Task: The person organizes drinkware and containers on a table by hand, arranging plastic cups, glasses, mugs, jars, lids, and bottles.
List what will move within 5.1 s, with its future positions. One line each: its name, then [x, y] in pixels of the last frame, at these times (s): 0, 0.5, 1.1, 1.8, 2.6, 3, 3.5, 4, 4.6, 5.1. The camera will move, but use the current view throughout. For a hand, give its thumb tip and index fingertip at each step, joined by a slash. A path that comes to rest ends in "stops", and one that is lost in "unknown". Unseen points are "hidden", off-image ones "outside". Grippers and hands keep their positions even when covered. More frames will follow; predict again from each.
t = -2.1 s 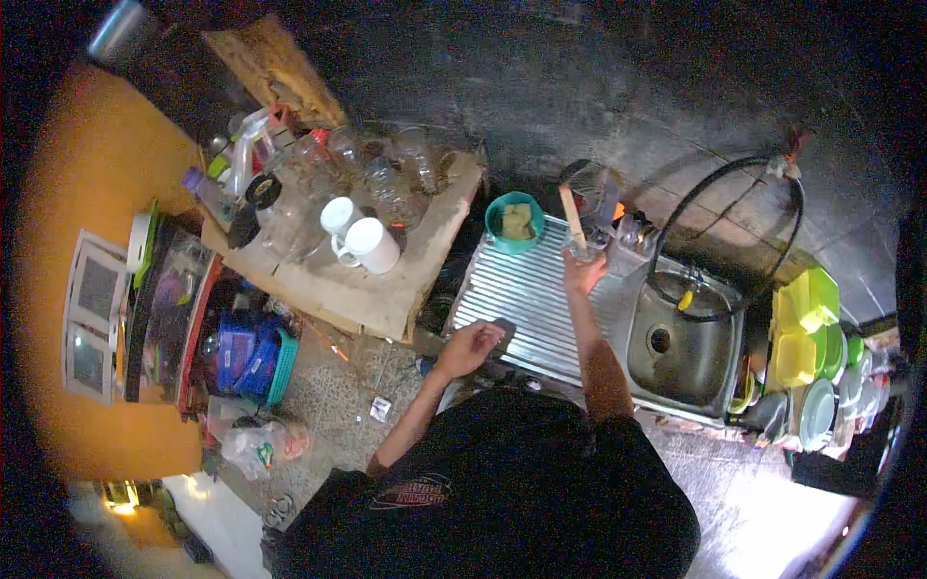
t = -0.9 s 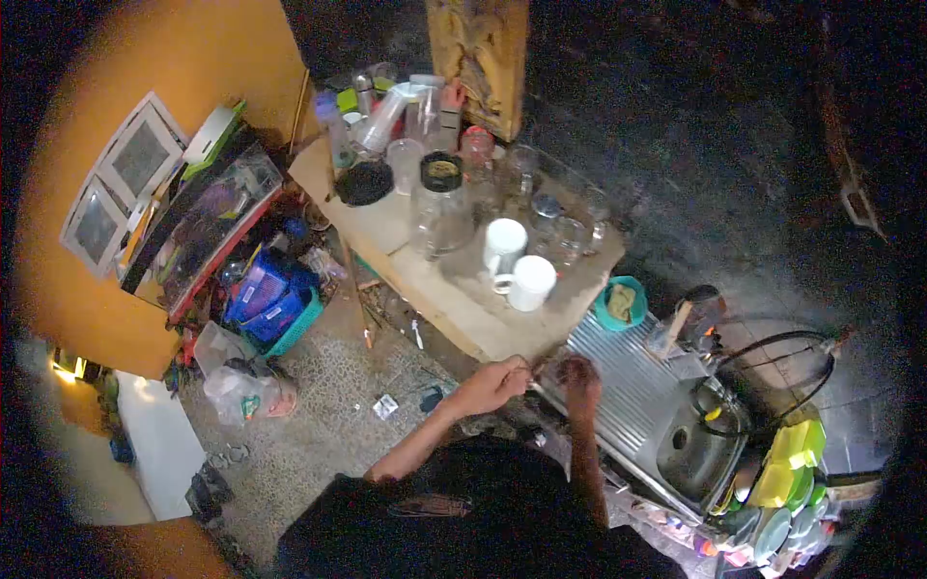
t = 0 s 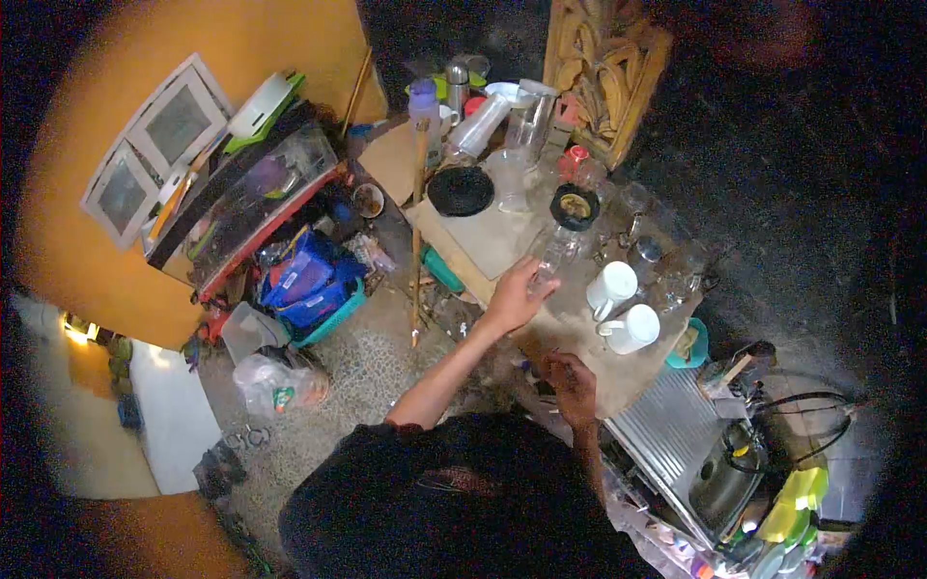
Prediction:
stack of clear plastic cups: [478, 129] [478, 129] [478, 129] [490, 114] [484, 91] [509, 119] [516, 155] [489, 133] [493, 166] [478, 103]
single clear plastic cup: [511, 179] [511, 179] [511, 179] [511, 179] [494, 177] [500, 200] [482, 230] [484, 205] [488, 213] hidden
left hand: [557, 285]/[544, 272] [531, 282]/[534, 268] [486, 141]/[484, 119] [484, 141]/[469, 106] [461, 90]/[474, 85] [481, 130]/[496, 116] [495, 165]/[501, 159] [470, 138]/[471, 140] [474, 174]/[483, 169] [489, 127]/[459, 102]
right hand: [553, 366]/[548, 358] [572, 352]/[571, 342] [549, 274]/[561, 269] [495, 209]/[516, 197] [482, 198]/[514, 161] [495, 190]/[519, 179] [503, 206]/[518, 199] [482, 223]/[499, 192] [500, 204]/[535, 162] [477, 254]/[500, 226]

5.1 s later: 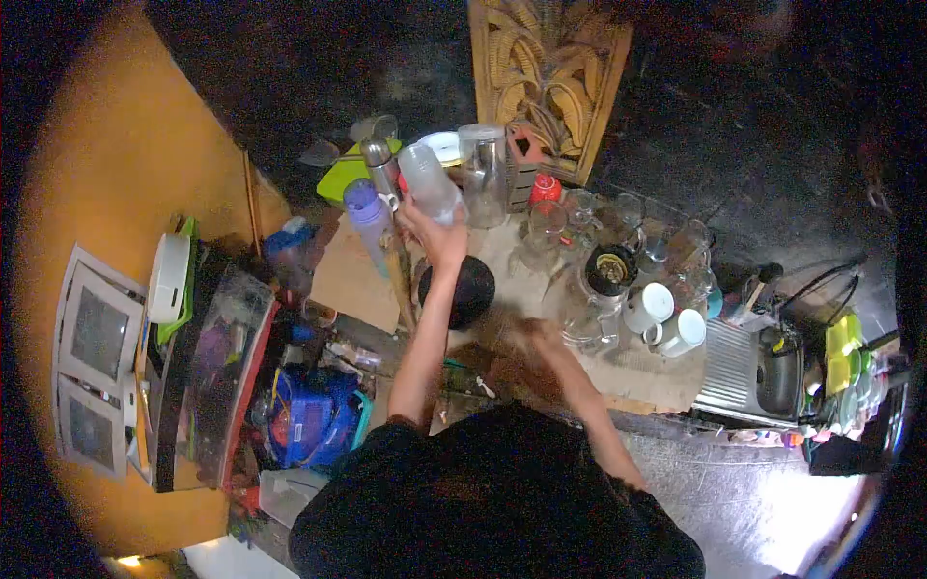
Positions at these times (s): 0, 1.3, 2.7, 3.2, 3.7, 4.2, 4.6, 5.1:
glass blender jar with black base: [600, 295] [604, 294] [521, 283] [510, 284] stops
round black lid: [459, 291] [459, 291] [445, 269] stops
left hand: [457, 208]/[408, 192] [592, 340]/[563, 263] [461, 302]/[457, 266] [479, 326]/[469, 282] [589, 350]/[589, 339] [655, 214]/[648, 187] [645, 229]/[633, 194] [645, 227]/[631, 190]
right hand: [526, 359]/[533, 318] [596, 343]/[606, 332] [539, 323]/[546, 319] [526, 319]/[532, 309] [649, 314]/[654, 300] [691, 248]/[711, 221] [692, 250]/[701, 225] [698, 225]/[718, 224]

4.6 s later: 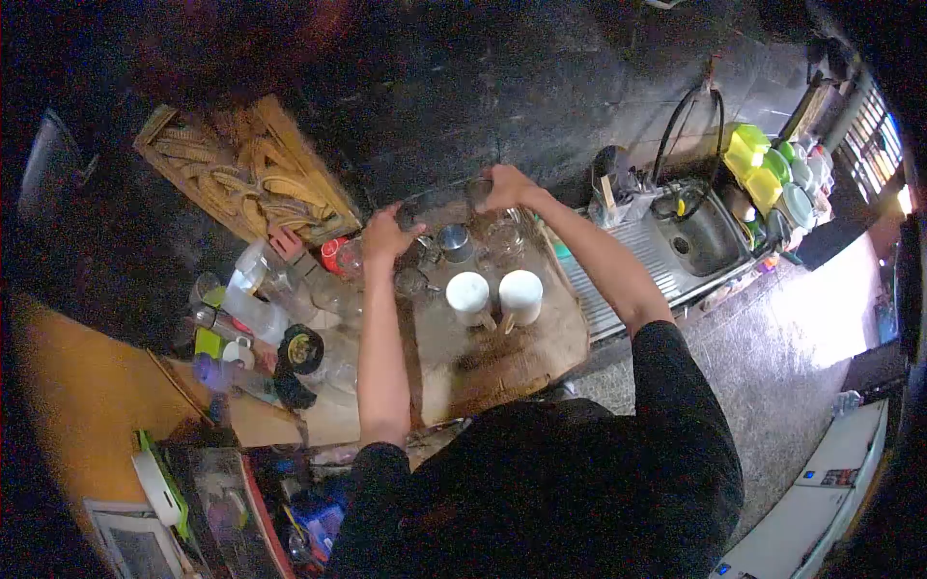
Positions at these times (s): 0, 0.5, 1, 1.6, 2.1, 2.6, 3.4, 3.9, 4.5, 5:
tall glass mug: [484, 200] [495, 188] stops
tall glass mug: [407, 226] [407, 228] [407, 226] [407, 224] [406, 220] [419, 201] [467, 192] [465, 192] [461, 202] [461, 202]
left hand: [424, 230]/[399, 205] [424, 228]/[395, 203] [424, 227]/[394, 202] [422, 227]/[395, 203] [419, 223]/[384, 205] [432, 198]/[402, 170] [482, 194]/[458, 162] [481, 188]/[445, 157] [459, 258]/[443, 240] [454, 327]/[446, 304]
right hand: [482, 214]/[486, 179] [479, 184]/[505, 163] [476, 185]/[504, 162] [454, 250]/[438, 221] [460, 260]/[452, 235] [480, 210]/[482, 196] [533, 209]/[525, 199] [512, 231]/[512, 209] [503, 264]/[496, 218] [480, 256]/[509, 215]

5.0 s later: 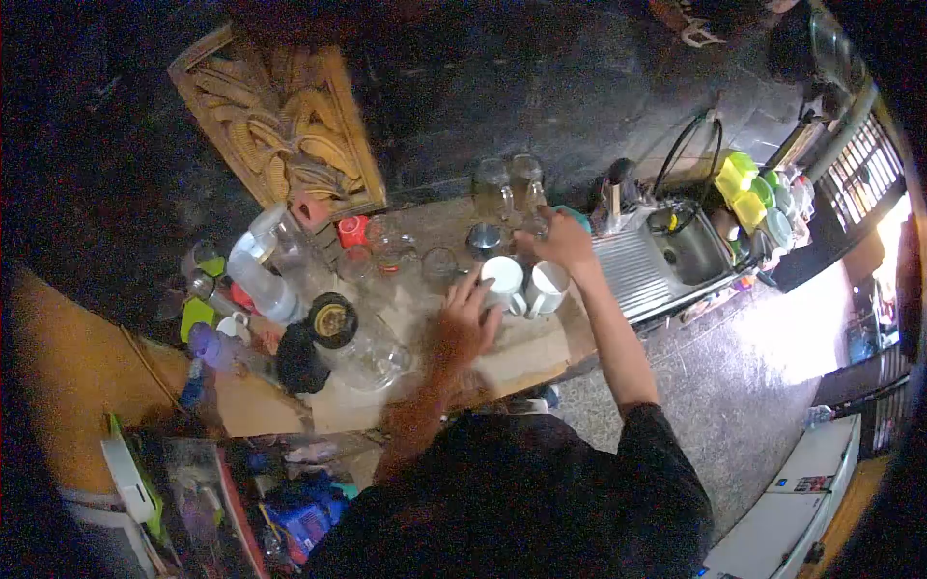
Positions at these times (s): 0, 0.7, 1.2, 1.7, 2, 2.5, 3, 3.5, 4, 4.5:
tall glass mug: [532, 230] [534, 230] [537, 231] [486, 154] [459, 189] stops
left hand: [497, 305]/[491, 282] [479, 341]/[468, 325] [477, 339]/[464, 323] [478, 342]/[470, 329] [476, 346]/[465, 333] [481, 340]/[463, 316] [480, 340]/[463, 321] [477, 339]/[459, 320] [481, 335]/[466, 317] [413, 227]/[390, 191]
right hand: [519, 241]/[546, 206] [522, 244]/[539, 211] [537, 249]/[535, 206] [498, 163]/[481, 120] [477, 194]/[441, 171] [483, 199]/[446, 184] [480, 190]/[441, 181] [491, 209]/[476, 175] [548, 311]/[566, 256] [545, 305]/[561, 261]

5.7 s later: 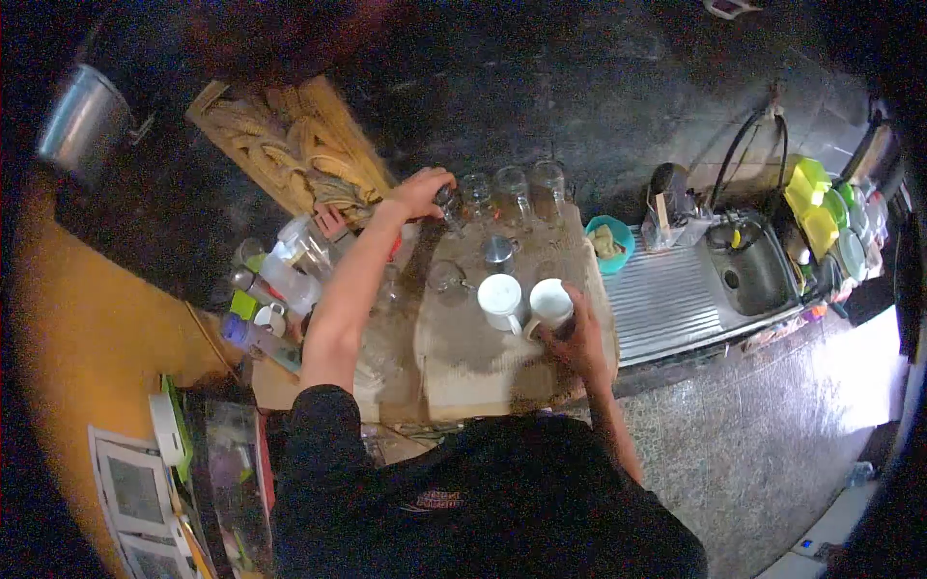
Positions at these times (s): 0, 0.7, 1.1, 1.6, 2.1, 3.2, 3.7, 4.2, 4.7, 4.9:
short glass cup: [448, 279] [448, 279] [448, 279] [451, 274] [451, 277] [457, 325] [448, 325] [436, 325] stops
clear drinking glass: [370, 281] [370, 281] [370, 281] [370, 281] [370, 281] [370, 281] [370, 281] [380, 282] [408, 262] [412, 240]
left hand: [438, 212]/[452, 185] [439, 217]/[455, 181] [436, 228]/[437, 196] [461, 280]/[445, 249] [447, 294]/[454, 262] [446, 349]/[456, 310] [441, 319]/[422, 281] [368, 295]/[367, 255] [397, 269]/[398, 232] [403, 242]/[401, 205]

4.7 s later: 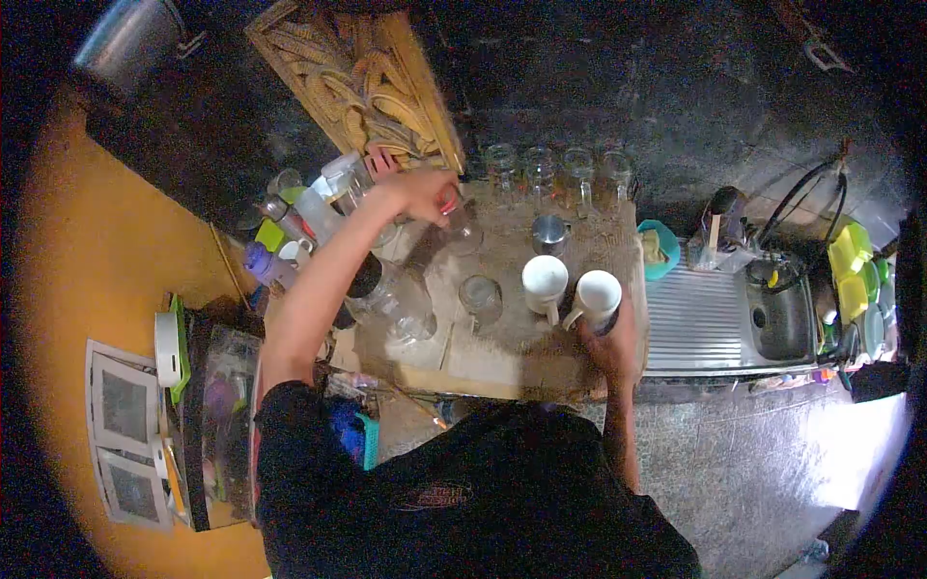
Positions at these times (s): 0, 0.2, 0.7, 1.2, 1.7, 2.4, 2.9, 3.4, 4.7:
clear drinking glass: [458, 223] [465, 201] [470, 177] stops
white ceramic mug: [597, 300] [596, 300] [597, 299] [599, 299] [600, 303] [598, 299] [596, 301] [605, 299] [606, 228]
white ceramic mug: [545, 284] [545, 284] [545, 284] [545, 284] [545, 284] [548, 288] [548, 287] [542, 287] [544, 304]
left hand: [444, 228]/[452, 190] [455, 201]/[459, 163] [462, 189]/[472, 150] [491, 186]/[495, 144] [528, 297]/[532, 250] [550, 314]/[546, 258] [548, 320]/[550, 265] [544, 316]/[546, 274] [544, 321]/[541, 291]
right hand: [583, 323]/[616, 282] [586, 321]/[617, 284] [581, 320]/[616, 284] [583, 320]/[616, 287] [588, 324]/[625, 283] [576, 336]/[619, 286] [596, 329]/[606, 260] [594, 325]/[621, 275] [586, 254]/[626, 231]

